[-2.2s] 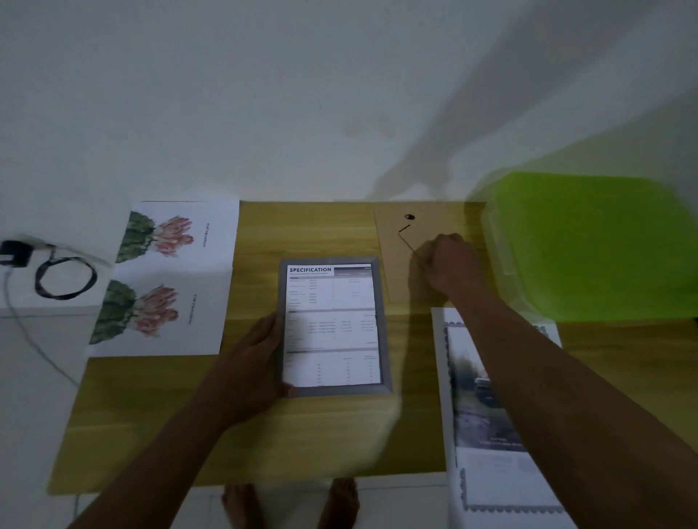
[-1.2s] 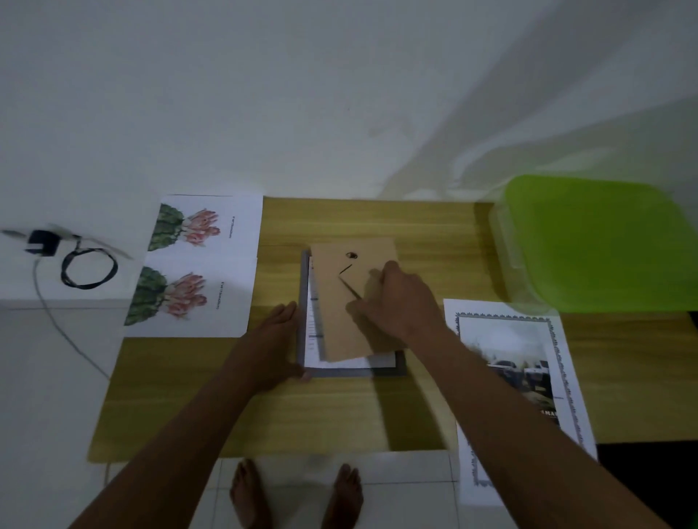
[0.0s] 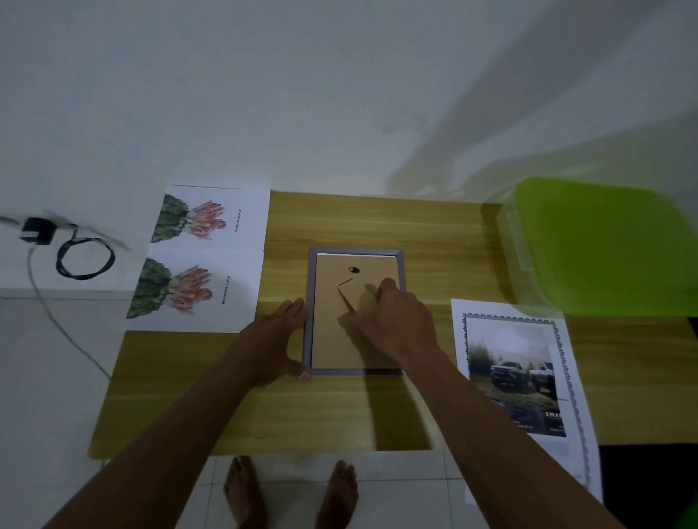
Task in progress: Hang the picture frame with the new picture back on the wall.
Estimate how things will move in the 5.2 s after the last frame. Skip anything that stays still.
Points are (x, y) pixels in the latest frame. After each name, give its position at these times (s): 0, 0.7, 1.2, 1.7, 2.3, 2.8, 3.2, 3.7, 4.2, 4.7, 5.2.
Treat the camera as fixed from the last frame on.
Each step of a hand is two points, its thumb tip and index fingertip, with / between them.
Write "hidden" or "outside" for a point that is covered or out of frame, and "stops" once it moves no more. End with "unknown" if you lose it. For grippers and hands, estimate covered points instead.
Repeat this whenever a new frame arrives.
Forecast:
right hand: (347, 307)/(378, 289) (347, 308)/(375, 291) (353, 313)/(378, 299) (332, 339)/(344, 299) (316, 292)/(353, 272) (351, 290)/(355, 274) (362, 292)/(357, 252) (359, 292)/(359, 260) (381, 312)/(400, 289) (380, 317)/(398, 291) (381, 328)/(405, 297)

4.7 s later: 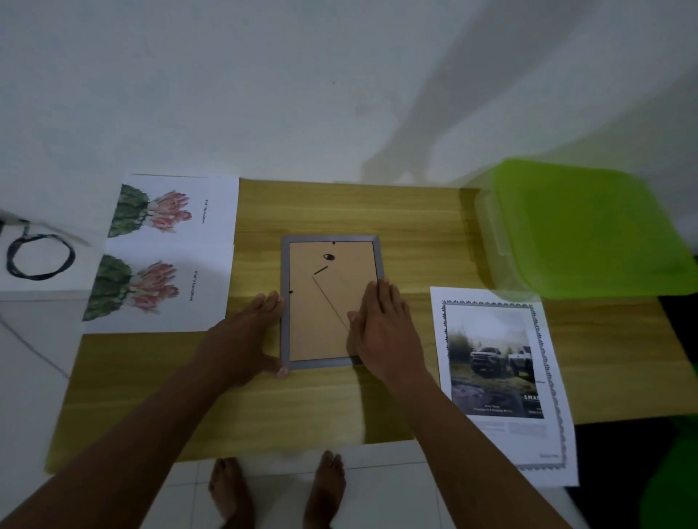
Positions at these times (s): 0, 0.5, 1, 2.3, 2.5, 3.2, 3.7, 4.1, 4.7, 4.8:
small black picture frame with car picture: (333, 300) (333, 300) (333, 300) (347, 270) (348, 258) (414, 278) outside hidden hidden hidden
small brown backing board with stand: (333, 300) (333, 300) (333, 300) (347, 270) (350, 258) hidden hidden hidden hidden hidden
left hand: (291, 370)/(284, 288) (290, 369)/(283, 289) (290, 369)/(283, 289) (317, 329)/(297, 259) (319, 311)/(296, 227) (335, 270)/(311, 186) unknown
right hand: (357, 308)/(376, 281) (359, 320)/(383, 286) (362, 317)/(381, 291) (379, 297)/(405, 259) (375, 269)/(398, 242) (535, 255)/(510, 229) unknown

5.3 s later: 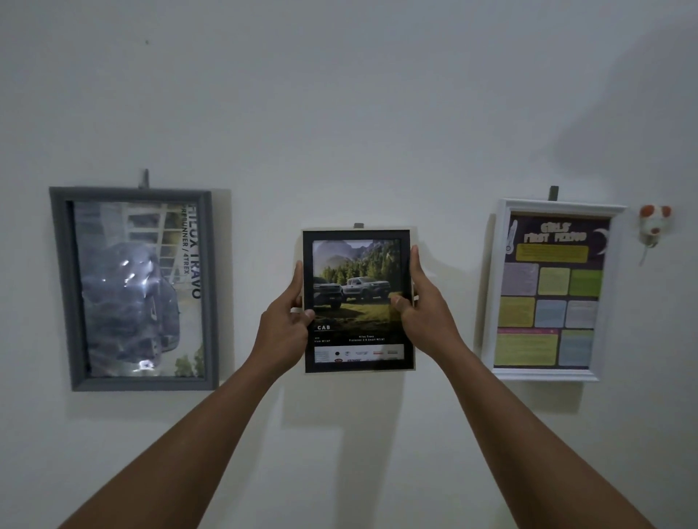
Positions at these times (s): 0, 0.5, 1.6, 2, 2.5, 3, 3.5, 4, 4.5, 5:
left hand: (310, 308)/(301, 258) (306, 303)/(296, 257) (309, 306)/(295, 258) (311, 305)/(294, 259) (306, 301)/(295, 258) (307, 300)/(297, 257) (307, 300)/(299, 256) (311, 303)/(294, 257) (307, 300)/(287, 264) (466, 318)/(457, 310)
right hand: (396, 294)/(415, 244) (390, 293)/(417, 248) (395, 298)/(420, 260) (393, 299)/(419, 262) (391, 302)/(418, 264) (391, 303)/(418, 264) (395, 303)/(418, 265) (394, 304)/(419, 264) (396, 304)/(425, 266) (530, 317)/(543, 299)

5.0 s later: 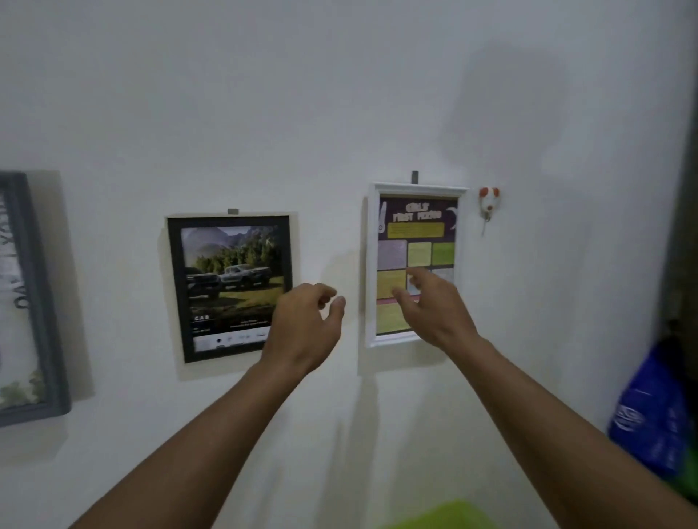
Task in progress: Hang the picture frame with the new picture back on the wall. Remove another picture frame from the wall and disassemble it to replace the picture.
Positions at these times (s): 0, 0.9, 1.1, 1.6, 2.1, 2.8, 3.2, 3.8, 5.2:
white picture frame: (414, 265) (425, 260) (431, 256) (355, 382) outside outside outside outside outside
purple "Girls' First Period" magazine page: (416, 265) (427, 259) (433, 256) (356, 383) outside outside hidden hidden hidden
left hand: (340, 294)/(335, 288) (392, 281)/(376, 237) (393, 278)/(376, 232) (270, 421)/(254, 374) outside outside outside outside outside
right hand: (397, 286)/(408, 270) (464, 275)/(466, 251) (470, 274)/(476, 244) (434, 390)/(436, 333) outside outside outside outside outside

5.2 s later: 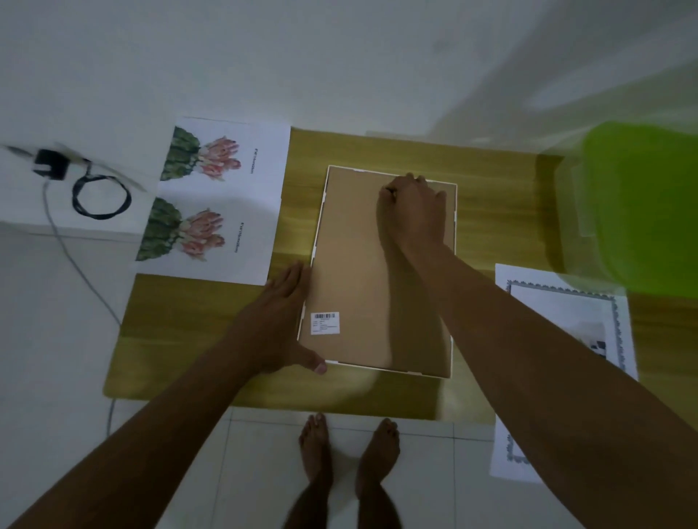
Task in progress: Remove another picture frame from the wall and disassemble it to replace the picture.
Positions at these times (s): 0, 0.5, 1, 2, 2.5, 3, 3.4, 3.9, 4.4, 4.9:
large brown backing board with barcode sticker: (380, 270) (378, 265) (379, 265) (442, 245) (670, 243) (678, 230) stops
purple "Girls' First Period" magazine page: hidden hidden hidden (387, 271) (387, 271) (387, 271) (387, 271) (387, 271) (379, 271) (374, 263)
left hand: (333, 370)/(305, 256) (349, 321)/(314, 259) (317, 274)/(311, 261) (366, 251)/(364, 170) (604, 247)/(599, 161) (627, 237)/(608, 172) (628, 218)/(596, 187) (392, 286)/(374, 258) (342, 322)/(325, 282) (339, 306)/(321, 263)
right hand: (392, 189)/(388, 195) (399, 180)/(398, 188) (404, 190)/(403, 188) (512, 220)/(536, 187) outside outside outside (480, 272)/(485, 256) (412, 309)/(438, 278) (408, 287)/(430, 275)

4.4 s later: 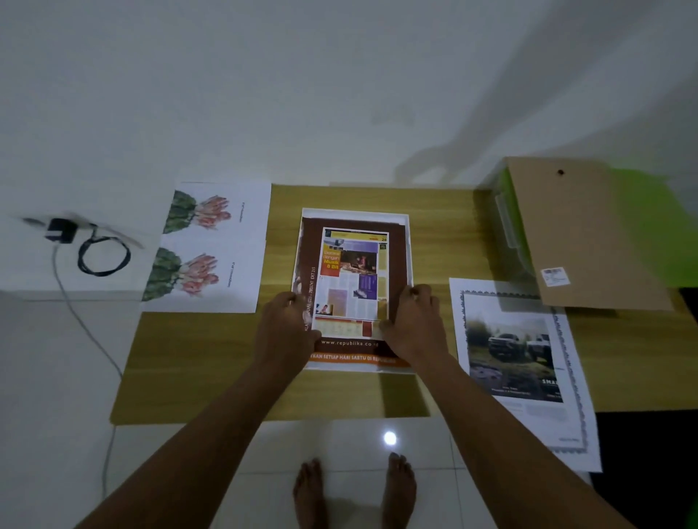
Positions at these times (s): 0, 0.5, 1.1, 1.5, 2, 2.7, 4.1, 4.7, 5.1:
purple "Girls' First Period" magazine page: (351, 290) (347, 284) (348, 281) (354, 282) (354, 277) (372, 248) (525, 403) (526, 383) (531, 379)
left hand: (323, 335)/(306, 303) (320, 322)/(302, 288) (321, 316)/(304, 283) (320, 298)/(308, 291) (311, 297)/(307, 319) (334, 272)/(338, 267) (490, 390)/(480, 350) (482, 375)/(473, 342) (491, 365)/(475, 344)
right hand: (382, 319)/(402, 292) (377, 301)/(395, 290) (381, 287)/(390, 265) (398, 278)/(405, 252) (392, 280)/(399, 250) (368, 217)/(378, 226) (563, 383)/(571, 346) (565, 362)/(567, 336) (556, 360)/(549, 343)

